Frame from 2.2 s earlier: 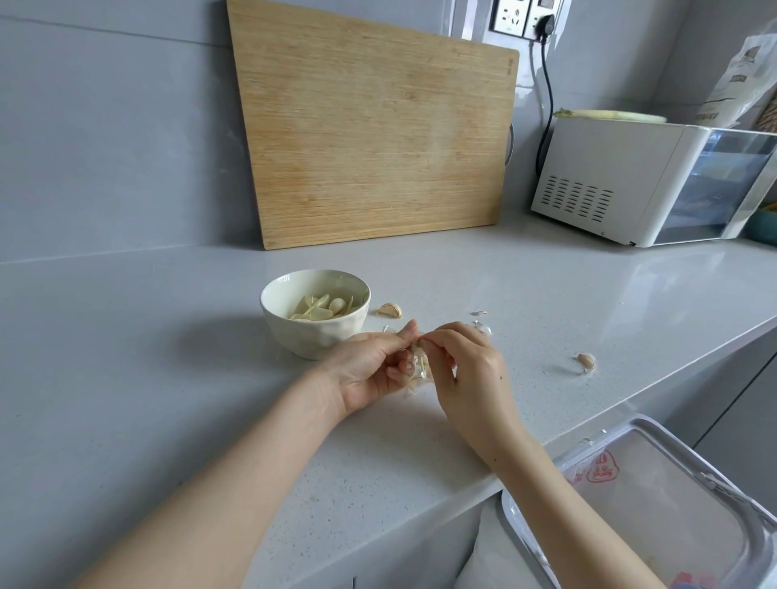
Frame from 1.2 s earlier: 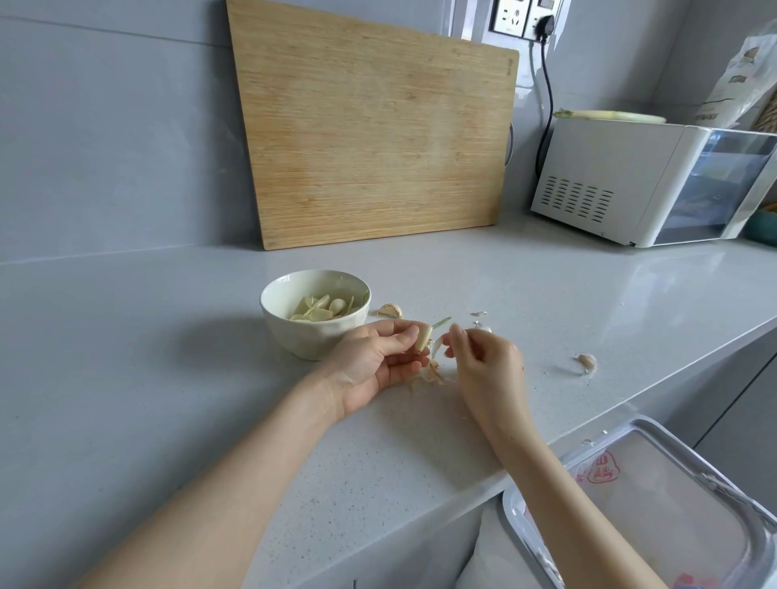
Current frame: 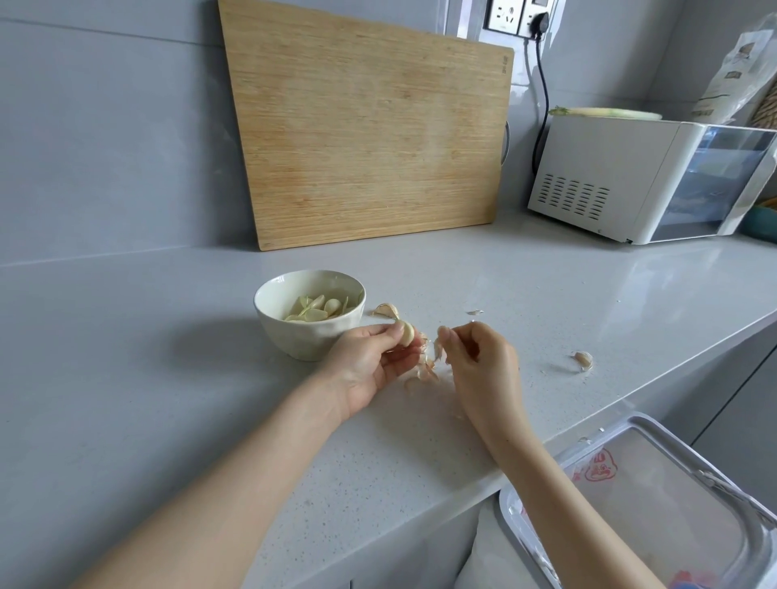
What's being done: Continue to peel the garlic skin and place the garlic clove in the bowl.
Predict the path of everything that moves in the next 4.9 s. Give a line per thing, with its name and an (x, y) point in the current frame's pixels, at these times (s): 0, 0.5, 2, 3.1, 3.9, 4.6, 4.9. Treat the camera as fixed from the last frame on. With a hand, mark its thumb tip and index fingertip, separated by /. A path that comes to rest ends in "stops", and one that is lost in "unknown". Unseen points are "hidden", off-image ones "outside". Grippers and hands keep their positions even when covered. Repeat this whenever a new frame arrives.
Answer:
peeled garlic clove with sprout: (406, 333) (414, 330) (409, 337) (410, 332) (407, 337) (418, 328) (436, 327)
left hand: (407, 325)/(416, 336) (415, 331)/(424, 328) (413, 323)/(421, 330) (408, 318)/(427, 327) (409, 327)/(435, 320) (412, 324)/(415, 315) (434, 339)/(429, 319)
right hand: (442, 330)/(444, 351) (430, 334)/(418, 339) (424, 342)/(417, 351) (429, 333)/(417, 336) (463, 333)/(453, 342) (479, 326)/(477, 347) (476, 328)/(460, 321)

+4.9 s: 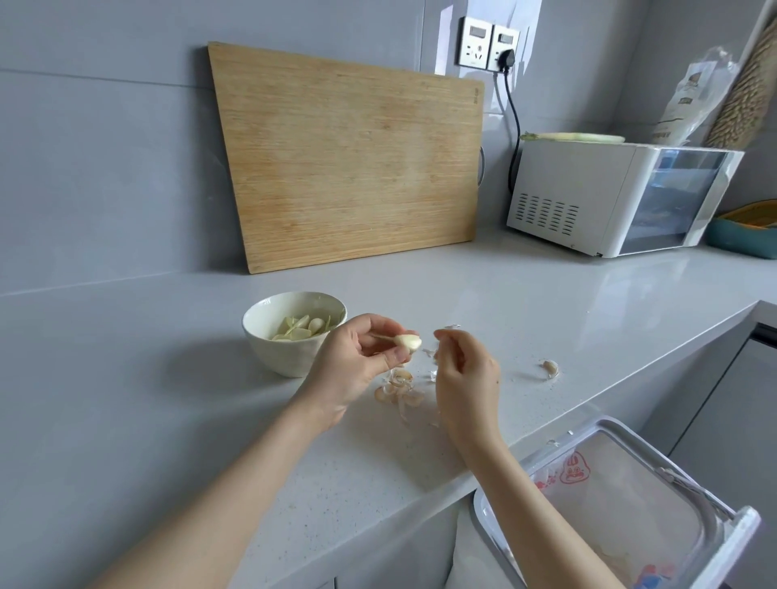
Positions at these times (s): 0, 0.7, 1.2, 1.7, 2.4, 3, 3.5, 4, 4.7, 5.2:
peeled garlic clove with sprout: (409, 341) (316, 314) hidden hidden hidden hidden hidden hidden hidden hidden
plump garlic clove: (366, 327) (366, 327) (380, 325) (395, 323) (393, 349) (402, 349) (402, 351) (402, 350) (406, 347) (406, 357)
left hand: (408, 353)/(402, 334) (326, 318)/(322, 308) (314, 278)/(320, 278) (387, 311)/(392, 326) (392, 346)/(393, 356) (400, 339)/(400, 339) (397, 336)/(404, 348) (396, 339)/(410, 347) (402, 339)/(407, 348) (390, 344)/(396, 357)
right hand: (448, 341)/(434, 335) (446, 337)/(438, 325) (378, 337)/(375, 344) (400, 325)/(393, 326) (402, 359)/(387, 358) (401, 350)/(416, 375) (408, 349)/(408, 375) (409, 347)/(408, 380) (408, 337)/(400, 369) (397, 360)/(392, 352)

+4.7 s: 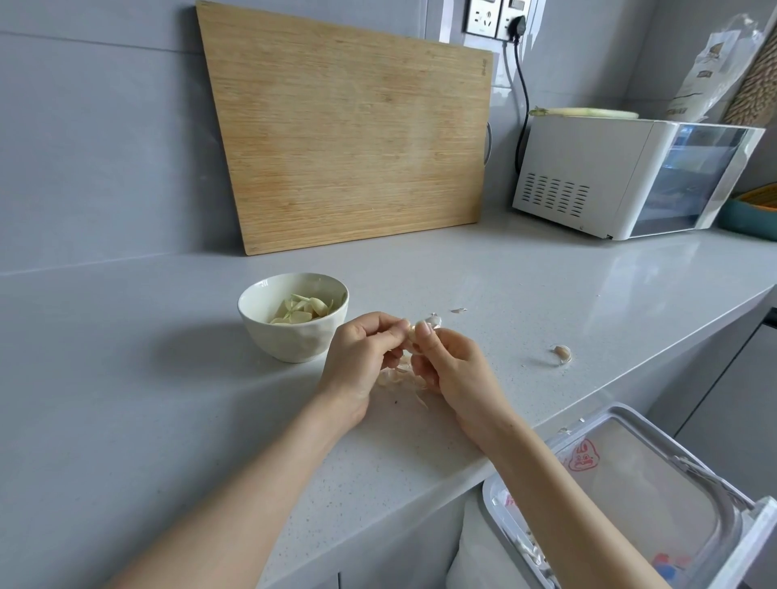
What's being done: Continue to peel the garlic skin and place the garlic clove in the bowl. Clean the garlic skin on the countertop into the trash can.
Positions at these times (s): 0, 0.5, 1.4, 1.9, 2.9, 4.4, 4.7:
plump garlic clove: (412, 332) (412, 342) (363, 280) hidden hidden hidden hidden
small garlic clove: (563, 353) (563, 353) (563, 353) (563, 353) hidden (491, 344) (500, 326)
left hand: (408, 323)/(414, 333) (395, 328)/(401, 342) (364, 332)/(376, 330) (362, 339)/(374, 335) (410, 354)/(388, 319) (414, 347)/(444, 340) (407, 335)/(437, 330)
right hand: (415, 321)/(405, 354) (402, 345)/(397, 337) (364, 283)/(371, 283) (389, 273)/(383, 275) (469, 332)/(456, 330) (479, 337)/(476, 335) (502, 326)/(498, 331)

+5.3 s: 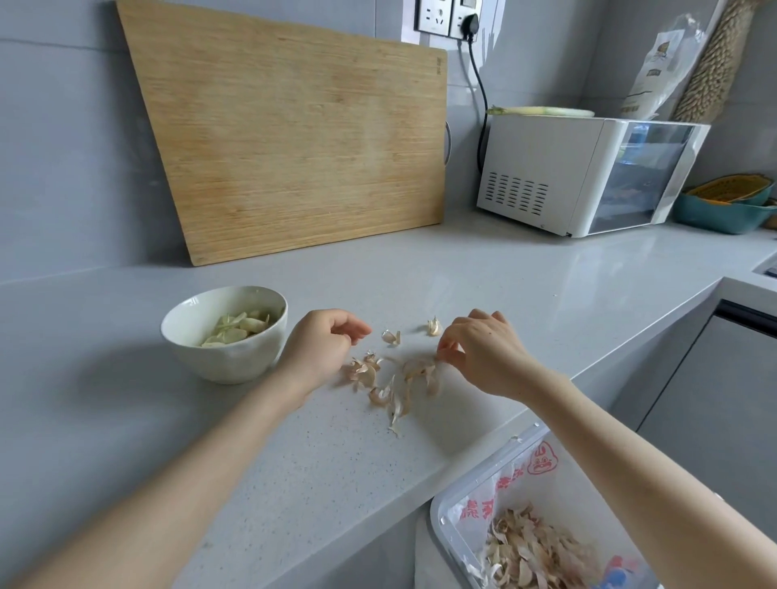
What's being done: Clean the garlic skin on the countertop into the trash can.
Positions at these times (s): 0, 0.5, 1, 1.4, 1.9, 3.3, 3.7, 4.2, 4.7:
small garlic clove: (409, 338) (370, 340) (362, 343) (351, 345) (347, 352) (350, 351) (351, 350) (354, 354) (350, 347)
left hand: (338, 339)/(371, 332) (370, 333)/(369, 341) (359, 351)/(368, 341) (354, 347)/(360, 346) (359, 348)/(350, 351) (353, 357)/(355, 343) (353, 354)/(353, 343) (357, 357)/(359, 347) (353, 350)/(358, 338)
right hand: (432, 342)/(434, 346) (372, 334)/(386, 358) (374, 335)/(368, 348) (358, 345)/(360, 342) (361, 353)/(357, 355) (376, 343)/(381, 365) (367, 349)/(362, 362) (371, 349)/(368, 363) (375, 333)/(384, 366)

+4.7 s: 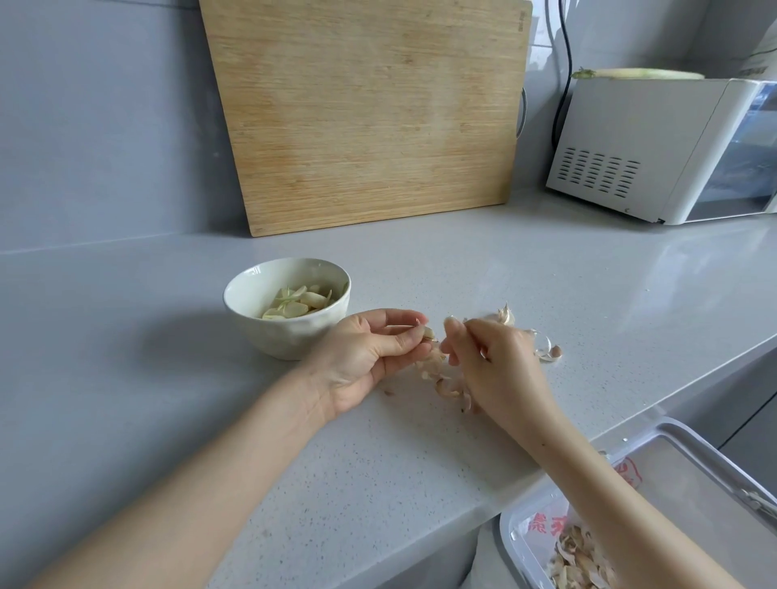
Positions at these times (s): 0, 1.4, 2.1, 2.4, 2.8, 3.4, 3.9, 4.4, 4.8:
small garlic clove: (427, 333) (443, 326) (427, 331) (426, 336) (432, 339) (432, 332) (433, 331) (440, 337) (433, 323)
left hand: (422, 336)/(428, 323) (418, 328)/(428, 335) (427, 328)/(428, 343) (426, 330)/(428, 345) (432, 333)/(433, 350) (429, 328)/(430, 332) (430, 328)/(429, 333) (438, 339)/(445, 348) (427, 328)/(430, 324)
right hand: (447, 319)/(452, 356) (434, 336)/(442, 329) (438, 334)/(427, 334) (437, 335)/(432, 342) (445, 335)/(438, 347) (438, 334)/(436, 339) (441, 333)/(437, 344) (454, 337)/(449, 342) (448, 323)/(453, 352)

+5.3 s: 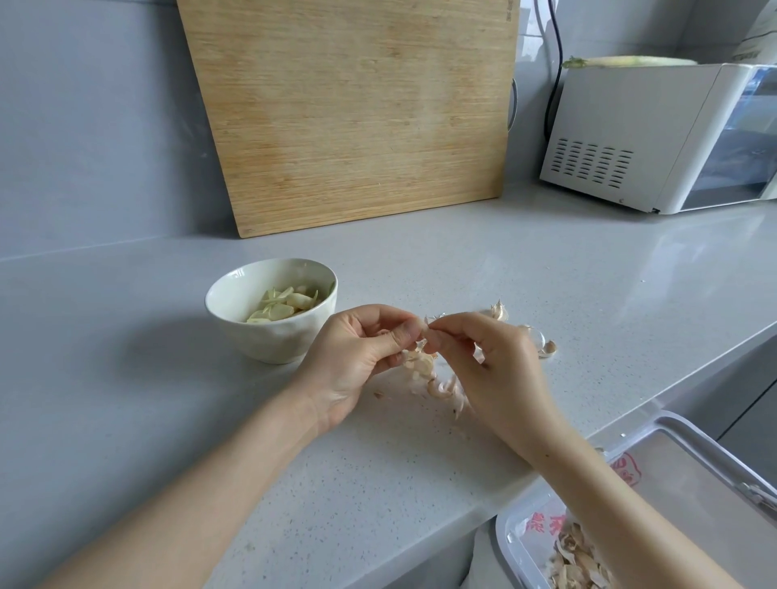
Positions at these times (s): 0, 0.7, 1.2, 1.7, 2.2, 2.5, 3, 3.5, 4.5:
small garlic clove: (425, 328) (429, 334) (418, 323) (428, 324) (447, 303) (331, 261) hidden hidden hidden
pile of garlic skins: (435, 376) (435, 376) (435, 376) (435, 376) (435, 376) (435, 376) (435, 376) (482, 376) (658, 468)
left hand: (424, 331)/(426, 327) (425, 343)/(425, 347) (414, 331)/(421, 319) (429, 322)/(428, 333) (412, 313)/(411, 338) (312, 358)/(342, 366) (359, 352)/(372, 364) (448, 292)/(426, 295) (634, 337)/(651, 370)
right hand: (427, 336)/(421, 338) (445, 328)/(440, 342) (450, 339)/(449, 327) (428, 330)/(425, 337) (443, 302)/(442, 313) (330, 258)/(334, 274) (462, 257)/(445, 261) (562, 273)/(537, 285) outside/(709, 338)

